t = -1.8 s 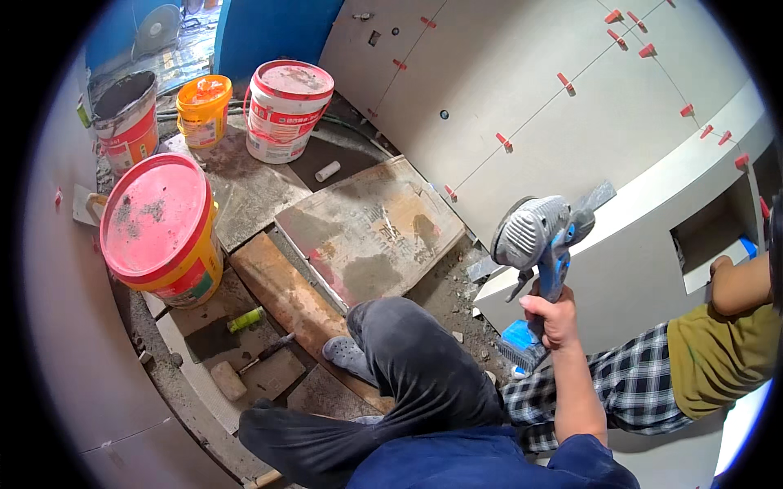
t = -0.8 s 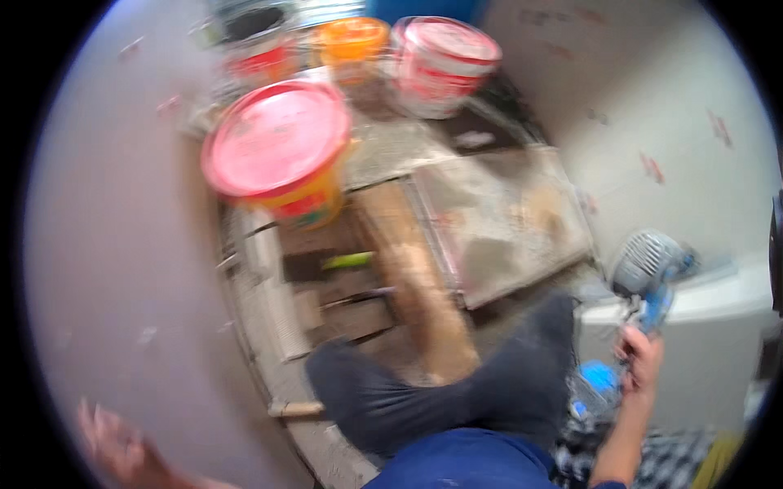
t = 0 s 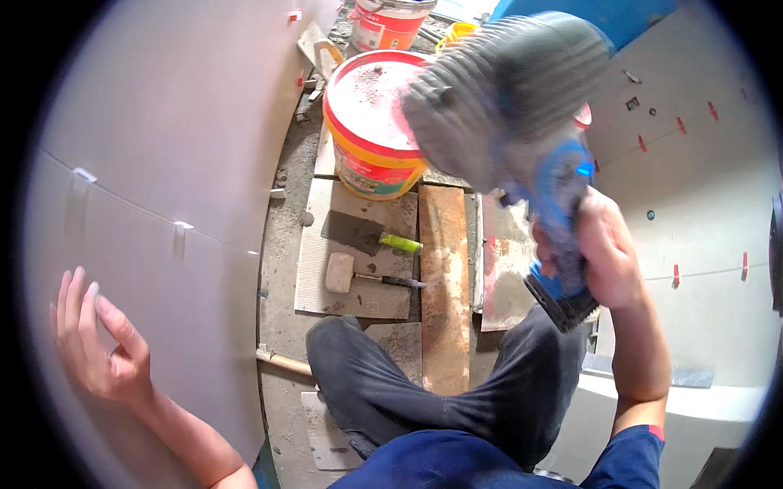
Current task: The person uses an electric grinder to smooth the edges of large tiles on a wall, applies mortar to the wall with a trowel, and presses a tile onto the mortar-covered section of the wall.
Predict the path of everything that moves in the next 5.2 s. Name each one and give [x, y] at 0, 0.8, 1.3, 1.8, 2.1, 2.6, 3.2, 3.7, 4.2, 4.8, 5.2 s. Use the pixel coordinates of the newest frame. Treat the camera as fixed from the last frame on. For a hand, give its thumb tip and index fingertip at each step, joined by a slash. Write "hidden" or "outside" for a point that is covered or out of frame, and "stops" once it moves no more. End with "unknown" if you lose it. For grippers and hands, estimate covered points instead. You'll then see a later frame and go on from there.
gray and blue cordless tile power tool: [544, 165] [229, 307] [247, 332] [257, 325] [263, 320] [265, 319] [266, 312] [262, 356] [261, 361] [263, 385] [262, 400]
left hand: [87, 302]/[89, 284] [192, 371]/[208, 364] [227, 368]/[244, 373] [241, 361]/[255, 360] [253, 355]/[264, 359] [259, 351]/[270, 356] [259, 344]/[265, 344] [257, 398]/[265, 387] [258, 396]/[267, 397] [261, 421]/[271, 416] [263, 432]/[272, 425]
right hand: [587, 183]/[543, 223] [263, 320]/[268, 273] [271, 339]/[264, 312] [277, 328]/[272, 302] [285, 325]/[279, 298] [286, 324]/[283, 297] [286, 321]/[282, 294] [287, 356]/[274, 331] [288, 356]/[274, 334] [288, 377]/[271, 359] [285, 394]/[271, 375]

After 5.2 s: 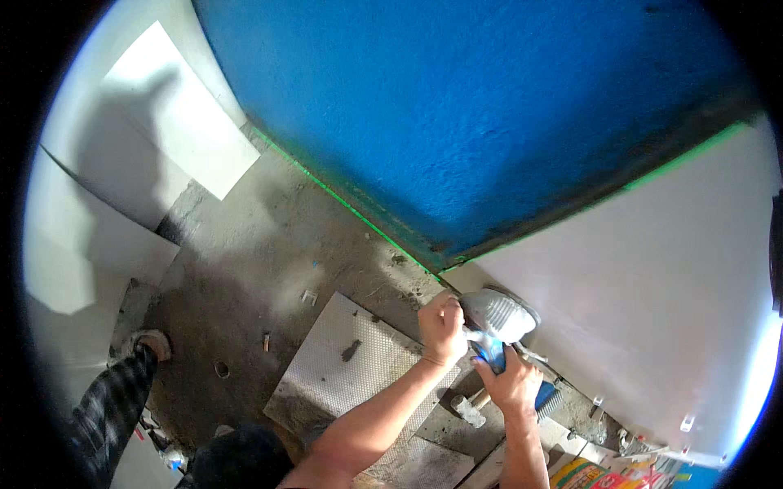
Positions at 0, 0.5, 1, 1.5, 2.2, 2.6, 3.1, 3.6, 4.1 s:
gray and blue cordless tile power tool: [493, 336] [609, 402] [619, 418] [632, 418] [689, 433] hidden hidden hidden [641, 373]
left hand: [452, 300]/[451, 319] [620, 390]/[597, 402] [633, 416]/[612, 428] [657, 415]/[637, 429] [726, 430]/[713, 450] unknown
right hand: [476, 364]/[503, 357] [572, 414]/[590, 402] [591, 430]/[602, 424] [600, 432]/[610, 423] [659, 449]/[651, 434] [703, 457]/[699, 434] unknown

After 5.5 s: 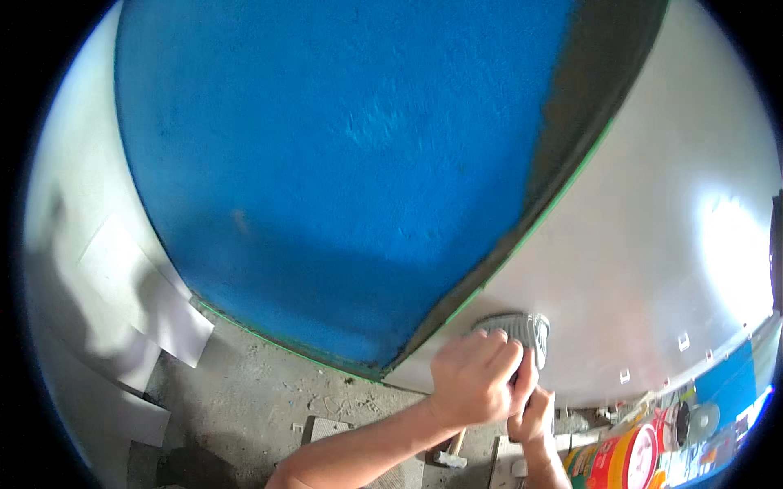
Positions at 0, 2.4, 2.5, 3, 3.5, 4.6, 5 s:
gray and blue cordless tile power tool: [529, 344] [673, 263] [686, 251] [723, 154] hidden [637, 312] [610, 352]
left hand: [524, 350]/[501, 372] [703, 118]/[697, 135] [713, 106]/[708, 120] unknown
right hand: [510, 386]/[516, 379] [654, 228]/[637, 265] [671, 214]/[648, 259] [719, 137]/[695, 205] unknown

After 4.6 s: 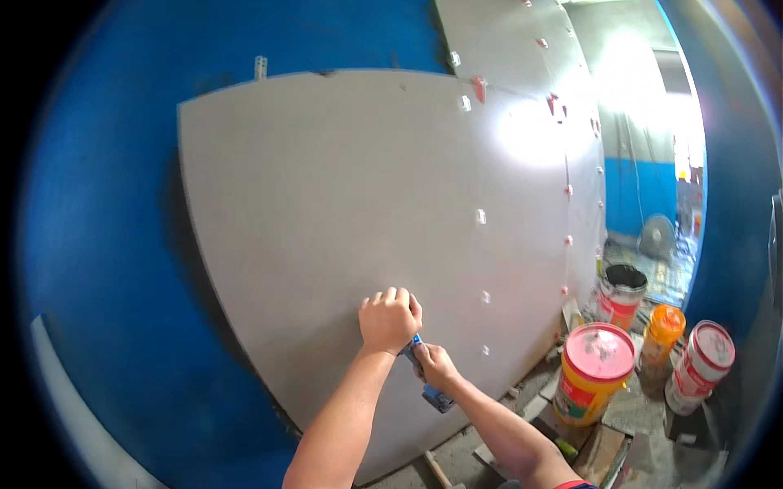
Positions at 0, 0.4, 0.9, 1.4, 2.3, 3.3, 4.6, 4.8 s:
gray and blue cordless tile power tool: [414, 351] [431, 379] [452, 334] [466, 278] [466, 391] [466, 383] [464, 332] [464, 322]
left hand: [406, 300]/[401, 310] [445, 323]/[440, 333] [469, 277]/[462, 289] [477, 225]/[469, 236] [463, 378]/[464, 386] [468, 368]/[466, 372] [466, 302]/[467, 310] [461, 289]/[461, 298]
right hand: [415, 345]/[417, 367] [438, 363]/[425, 384] [459, 322]/[443, 350] [470, 272]/[461, 307] [464, 411]/[470, 407] [465, 404]/[473, 403] [454, 351]/[450, 355] [457, 339]/[453, 350]

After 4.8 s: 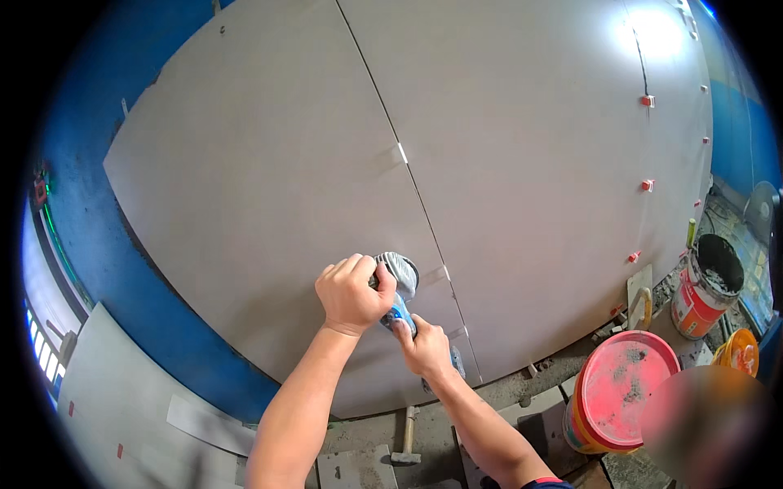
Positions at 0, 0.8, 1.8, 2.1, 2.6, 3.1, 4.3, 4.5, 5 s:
gray and blue cordless tile power tool: [396, 304] [375, 227] [319, 166] [378, 392] [400, 467] [391, 458] [351, 384] [352, 400] [362, 404]
left hand: [376, 266]/[367, 282] [350, 160]/[337, 189] [283, 99]/[283, 124] [346, 369]/[343, 382] [360, 459]/[365, 466] [353, 453]/[346, 452] [328, 393]/[327, 395] [327, 405]/[328, 410] [336, 409]/[336, 413]
right hand: [393, 322]/[404, 328] [376, 245]/[394, 279] [313, 185]/[368, 226] [382, 413]/[402, 416] [400, 473]/[431, 476] [405, 470]/[399, 461] [376, 399]/[399, 397] [372, 414]/[392, 401] [386, 419]/[395, 400]

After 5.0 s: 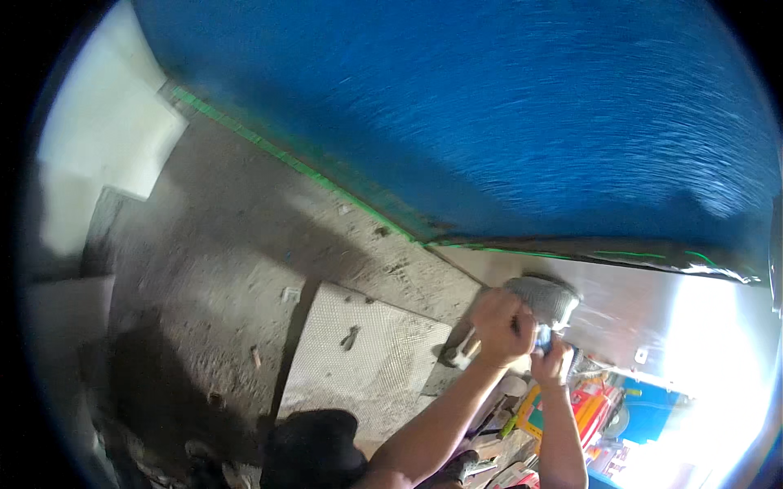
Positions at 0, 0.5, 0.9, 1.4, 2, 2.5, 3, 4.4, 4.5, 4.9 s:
gray and blue cordless tile power tool: [546, 323] [520, 308] [522, 303] [520, 296] [541, 307] [533, 301] [521, 305] [656, 326] [660, 327] [689, 360]
left hand: [524, 310]/[518, 317] [507, 291]/[494, 300] [513, 282]/[495, 294] [518, 275]/[495, 283] [537, 307]/[532, 306] [524, 309]/[524, 304] [503, 309]/[503, 306] [701, 318]/[686, 336] [708, 325]/[693, 342] [747, 335]/[739, 348]
right hand: [528, 344]/[545, 324] [503, 331]/[522, 318] [501, 326]/[517, 313] [506, 321]/[516, 309] [515, 330]/[516, 310] [503, 318]/[508, 315] [494, 325]/[505, 319] [610, 339]/[608, 314] [614, 340]/[613, 308] [675, 347]/[639, 338]

